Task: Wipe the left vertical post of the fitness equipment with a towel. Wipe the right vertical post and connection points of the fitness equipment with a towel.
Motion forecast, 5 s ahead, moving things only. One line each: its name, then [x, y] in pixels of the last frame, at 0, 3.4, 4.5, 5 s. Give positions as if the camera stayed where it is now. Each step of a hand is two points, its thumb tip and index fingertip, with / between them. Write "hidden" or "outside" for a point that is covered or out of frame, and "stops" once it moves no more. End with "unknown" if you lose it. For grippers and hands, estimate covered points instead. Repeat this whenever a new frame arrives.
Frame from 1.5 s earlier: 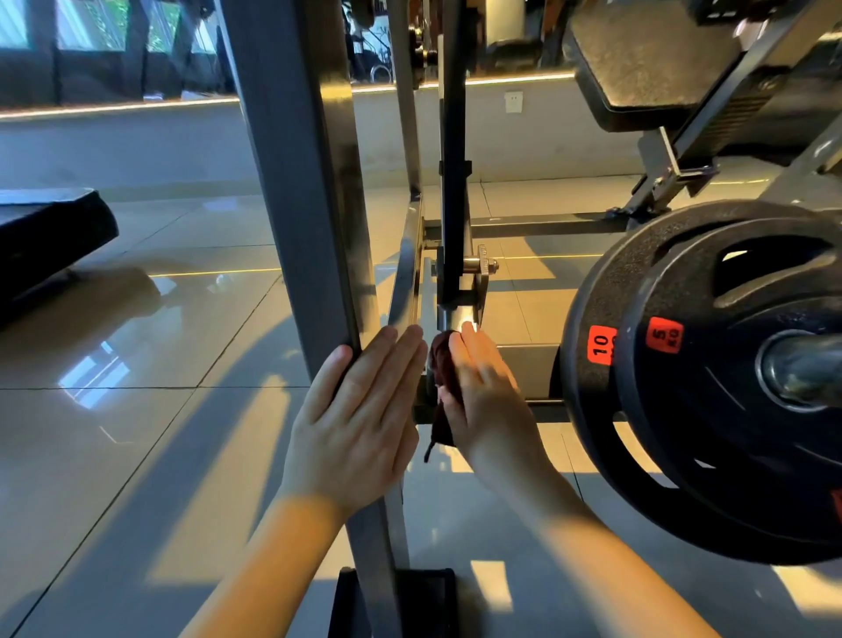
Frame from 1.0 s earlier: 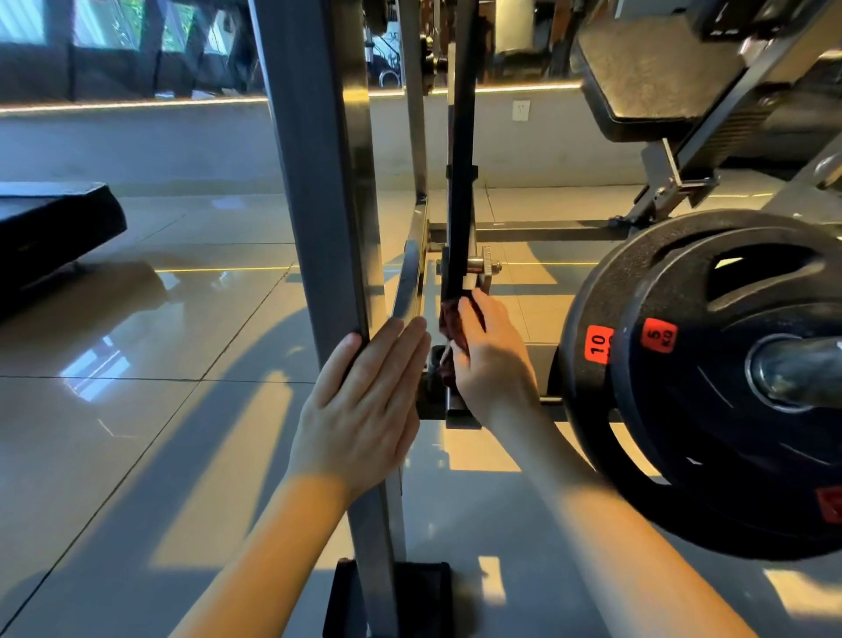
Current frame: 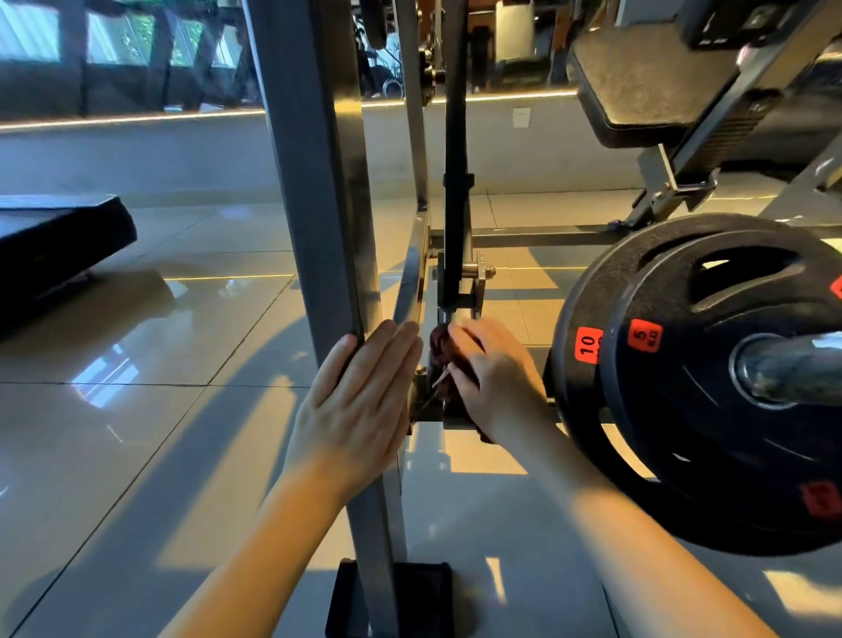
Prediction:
dark red towel: [445, 355] outside outside outside
right hand: [453, 363]/[456, 322] outside outside outside

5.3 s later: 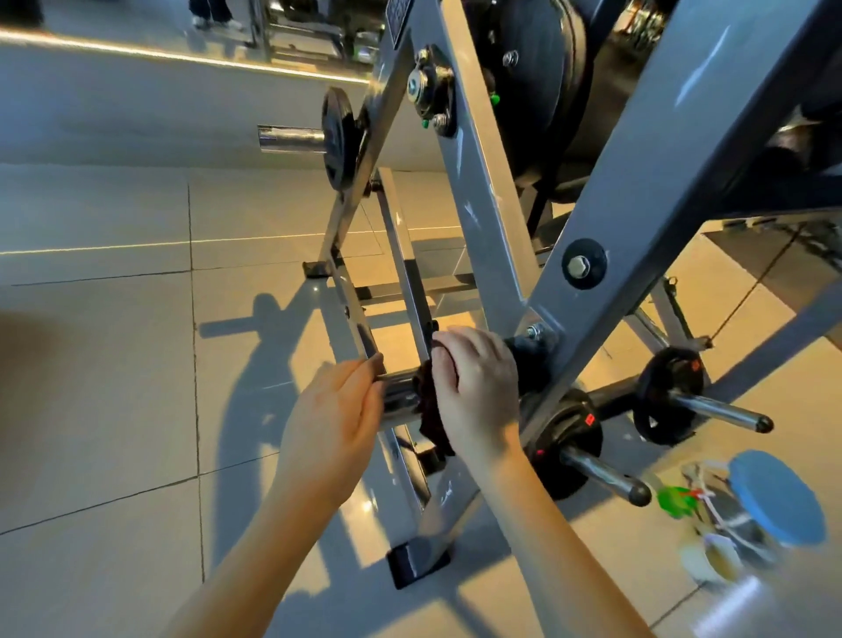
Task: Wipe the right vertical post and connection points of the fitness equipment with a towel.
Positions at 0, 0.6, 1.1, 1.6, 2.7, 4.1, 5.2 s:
dark red towel: [432, 401] [423, 392] [387, 424] [439, 384] [402, 386] [455, 366] [481, 381]
left hand: [379, 376]/[386, 370] [376, 381]/[381, 346] [373, 383]/[397, 363] [393, 356]/[412, 353] [376, 354]/[399, 375] [392, 373]/[396, 391] [490, 294]/[526, 278]
right hand: [442, 343]/[434, 338] [435, 341]/[430, 342] [389, 380]/[391, 359] [465, 349]/[470, 332] [409, 371]/[430, 344] [438, 362]/[491, 343] [450, 367]/[526, 373]

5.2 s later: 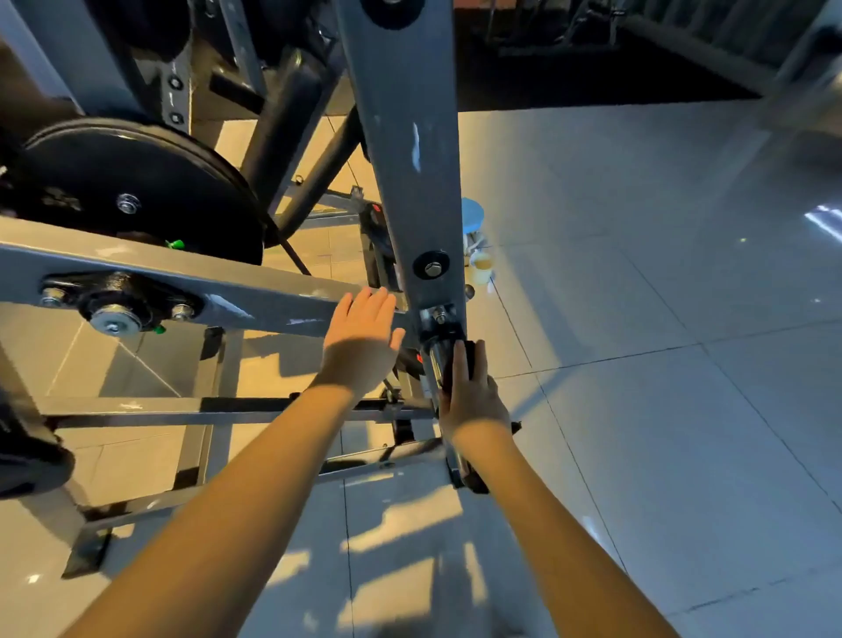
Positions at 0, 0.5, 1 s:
left hand: [394, 335]/[385, 303] [391, 328]/[385, 288] [391, 332]/[386, 284]

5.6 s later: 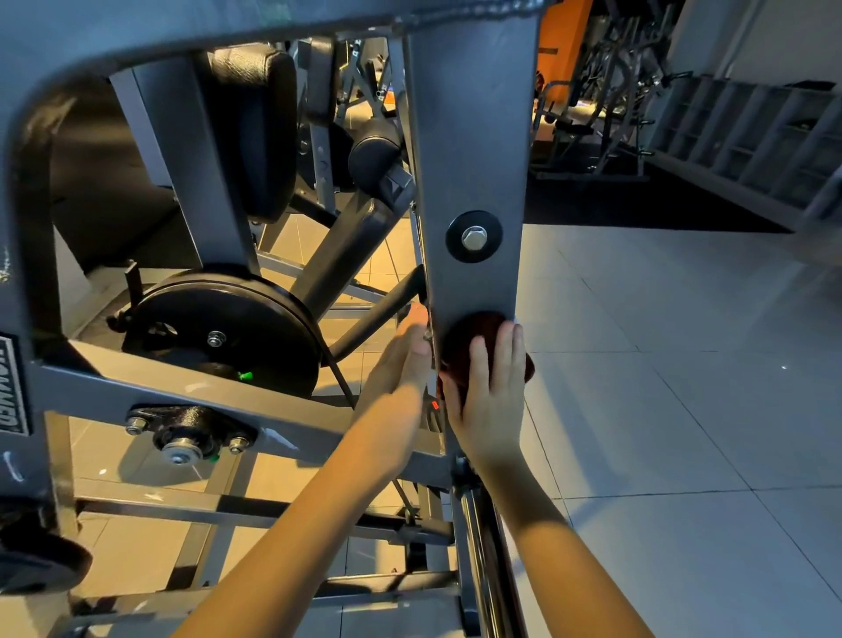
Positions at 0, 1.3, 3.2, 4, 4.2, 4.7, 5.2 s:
dark red towel: [479, 342] [512, 206] outside outside outside outside outside
left hand: [413, 333]/[409, 305] [441, 259]/[432, 218] [330, 39]/outside [280, 59]/outside [283, 56]/outside [261, 52]/outside [243, 28]/outside
right hand: [451, 357]/[476, 330] [482, 230]/[528, 174] [437, 9]/outside outside outside outside outside

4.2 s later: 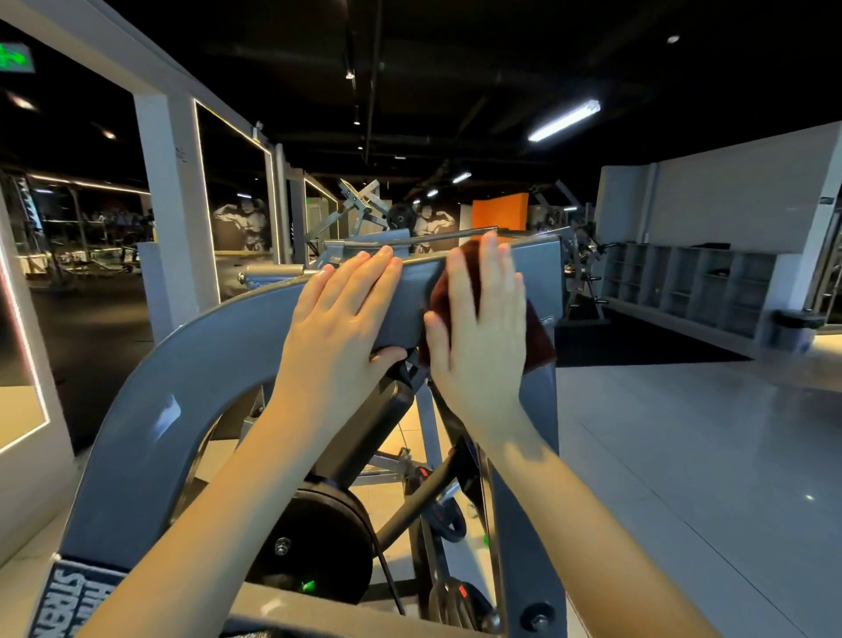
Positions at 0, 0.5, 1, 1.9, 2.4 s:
dark red towel: [474, 292] [482, 279] [473, 292] [442, 292] [450, 286]
left hand: [394, 349]/[385, 260] [382, 350]/[378, 261] [377, 342]/[353, 257] [365, 340]/[353, 260] [323, 357]/[302, 271]
right hand: [437, 291]/[463, 241] [463, 280]/[495, 226] [455, 283]/[510, 244] [425, 311]/[443, 259] [431, 290]/[465, 245]

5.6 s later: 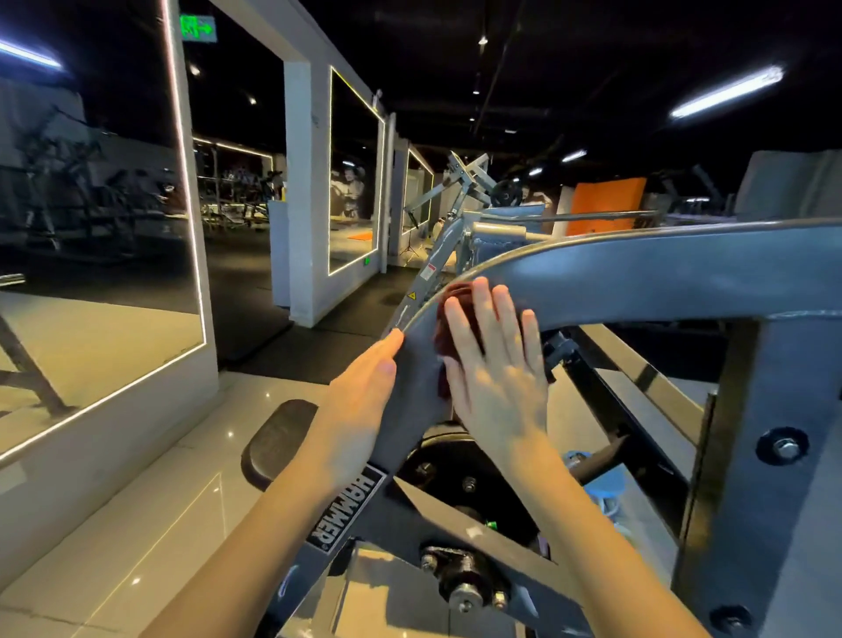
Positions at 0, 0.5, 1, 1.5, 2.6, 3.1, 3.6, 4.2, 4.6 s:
dark red towel: hidden hidden [430, 357] [398, 396] hidden [371, 428] [388, 444] [406, 497] [409, 499]

